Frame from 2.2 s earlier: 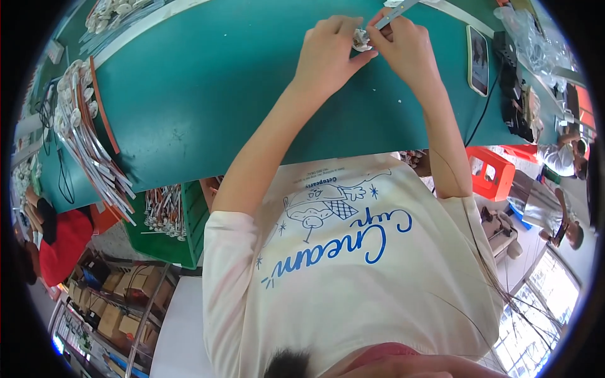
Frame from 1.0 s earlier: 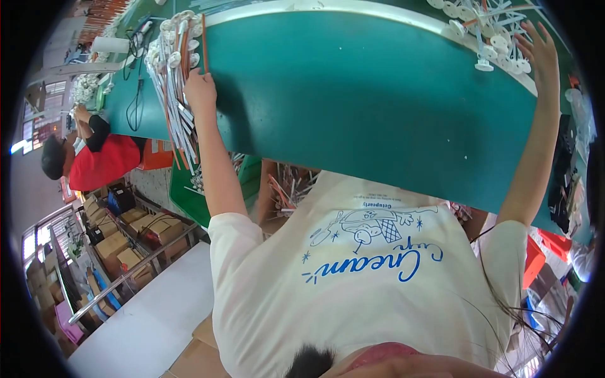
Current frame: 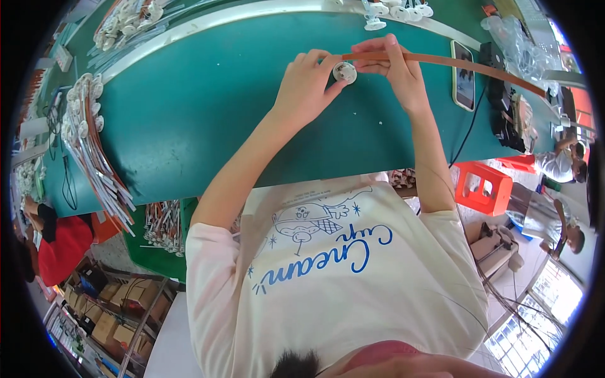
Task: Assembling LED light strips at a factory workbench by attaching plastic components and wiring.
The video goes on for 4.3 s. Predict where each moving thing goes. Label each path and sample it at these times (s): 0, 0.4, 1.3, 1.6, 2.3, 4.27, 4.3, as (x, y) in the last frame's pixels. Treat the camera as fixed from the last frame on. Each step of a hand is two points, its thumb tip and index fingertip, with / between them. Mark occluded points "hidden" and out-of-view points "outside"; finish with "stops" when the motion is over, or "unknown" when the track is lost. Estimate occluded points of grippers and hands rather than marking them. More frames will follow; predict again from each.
LED strip with white round cap: (444, 61) (444, 74) (442, 65) (440, 66) (443, 74) outside outside
left hand: (341, 82)/(337, 58) (352, 85)/(345, 66) (363, 93)/(345, 76) (364, 94)/(345, 76) (360, 91)/(356, 75) (122, 113)/(105, 112) (112, 122)/(97, 122)
right hand: (388, 37)/(361, 42) (377, 67)/(374, 62) (380, 69)/(376, 65) (375, 75)/(371, 69) (380, 81)/(381, 76) outside outside

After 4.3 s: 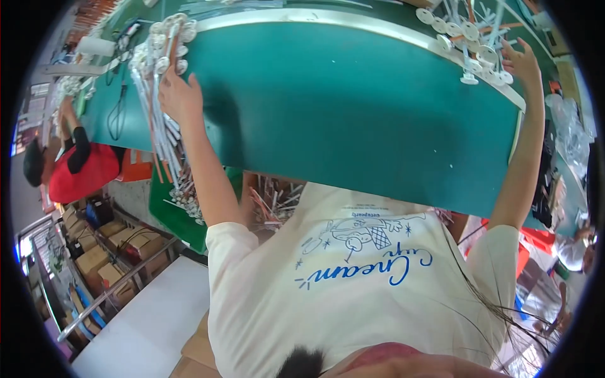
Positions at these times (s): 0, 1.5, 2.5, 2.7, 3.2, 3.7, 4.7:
LED strip with white round cap: hidden (387, 9) (509, 126) (511, 128) (513, 124) (504, 142) (506, 118)
left hand: (191, 73)/(175, 66) outside (431, 117)/(434, 100) (434, 125)/(436, 105) (436, 133)/(432, 113) (441, 130)/(432, 112) (437, 138)/(437, 120)
right hand: (498, 42)/(502, 38) (392, 110)/(328, 102) (451, 109)/(446, 103) (455, 111)/(451, 107) (452, 121)/(454, 119) (455, 127)/(457, 121) (461, 121)/(464, 121)

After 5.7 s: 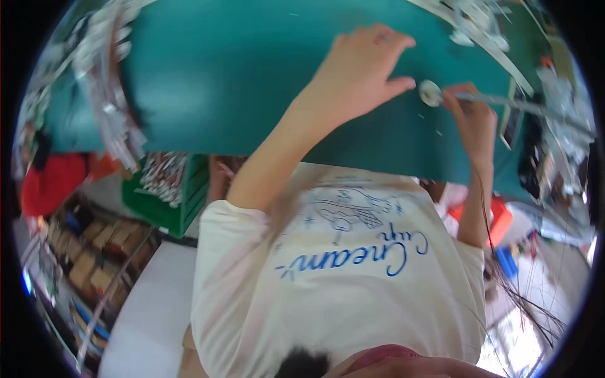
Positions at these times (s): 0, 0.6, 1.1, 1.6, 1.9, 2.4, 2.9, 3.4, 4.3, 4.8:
LED strip with white round cap: (506, 102) (472, 49) (472, 71) stops
LED strip with white round cap: hidden (101, 72) hidden (437, 1) (480, 98) (500, 134) (501, 156) (496, 141) (496, 121) (515, 128)
left hand: (399, 73)/(394, 41) (107, 70)/(101, 74) (80, 20)/(81, 18) (452, 0)/(454, 2) (432, 104)/(431, 80) (408, 88)/(417, 79) (422, 110)/(430, 100) (420, 109)/(428, 89) (421, 113)/(425, 100) (424, 110)/(431, 102)
right hand: (445, 92)/(447, 92) (466, 47)/(470, 36) (463, 62)/(470, 47) (456, 73)/(477, 40) (483, 96)/(461, 83) (492, 124)/(477, 111) (451, 118)/(452, 111) (457, 113)/(455, 104) (464, 105)/(455, 103) (461, 101)/(457, 97)

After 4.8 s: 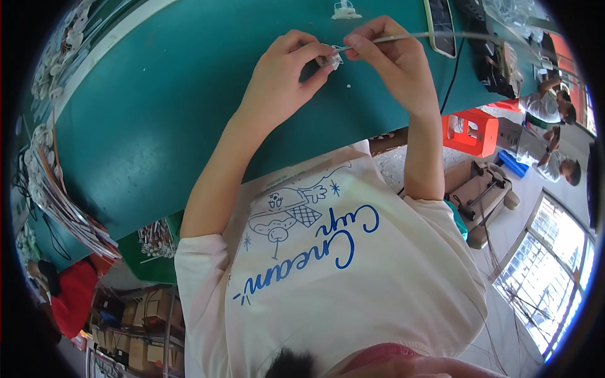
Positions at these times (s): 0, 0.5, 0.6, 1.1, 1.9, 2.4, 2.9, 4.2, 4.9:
LED strip with white round cap: (442, 34) (444, 39) (444, 38) (441, 24) outside outside hidden hidden hidden
LED strip with white round cap: hidden hidden hidden hidden hidden hidden (38, 168) (414, 15) (416, 4)
left hand: (326, 69)/(328, 56) (332, 69)/(320, 53) (333, 69)/(319, 50) (333, 66)/(318, 47) (323, 56)/(310, 24) (74, 149)/(58, 150) unknown
right hand: (358, 38)/(354, 36) (354, 52)/(355, 46) (353, 53)/(355, 47) (338, 50)/(345, 43) (325, 19)/(327, 19) outside outside (316, 34)/(313, 28) (321, 31)/(320, 22)

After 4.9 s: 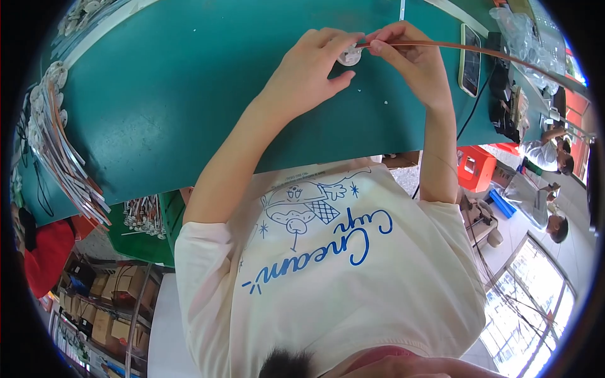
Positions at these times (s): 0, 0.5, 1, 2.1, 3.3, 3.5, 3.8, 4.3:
LED strip with white round cap: (461, 47) (461, 46) (463, 42) (463, 54) (445, 25) (426, 30) (467, 40) (472, 57)
left hand: (348, 70)/(358, 36) (354, 75)/(351, 53) (359, 72)/(352, 52) (363, 73)/(360, 44) (364, 68)/(360, 43) (363, 67)/(358, 43) (364, 67)/(359, 43) (364, 66)/(358, 37)
right hand: (374, 47)/(374, 38) (385, 58)/(383, 49) (377, 53)/(385, 45) (378, 56)/(387, 51) (370, 50)/(378, 48) (375, 47)/(381, 47) (374, 47)/(381, 48) (373, 54)/(379, 53)

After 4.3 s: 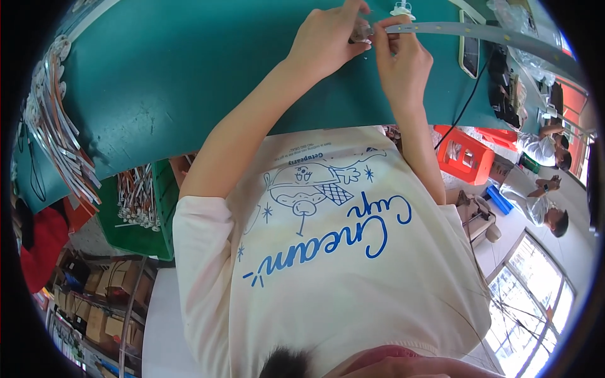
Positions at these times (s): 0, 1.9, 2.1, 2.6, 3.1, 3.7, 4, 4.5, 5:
LED strip with white round cap: hidden (348, 15) outside (467, 16) (452, 1) outside outside outside outside
left hand: (367, 39)/(362, 12) outside outside (351, 36)/(349, 11) (353, 40)/(349, 17) (355, 33)/(346, 19) (359, 30)/(349, 16) outside (77, 65)/(76, 84)
right hand: (377, 26)/(383, 26) outside outside (389, 10)/(376, 10) (364, 20)/(369, 18) (365, 13)/(375, 15) (366, 12)/(378, 14) outside outside

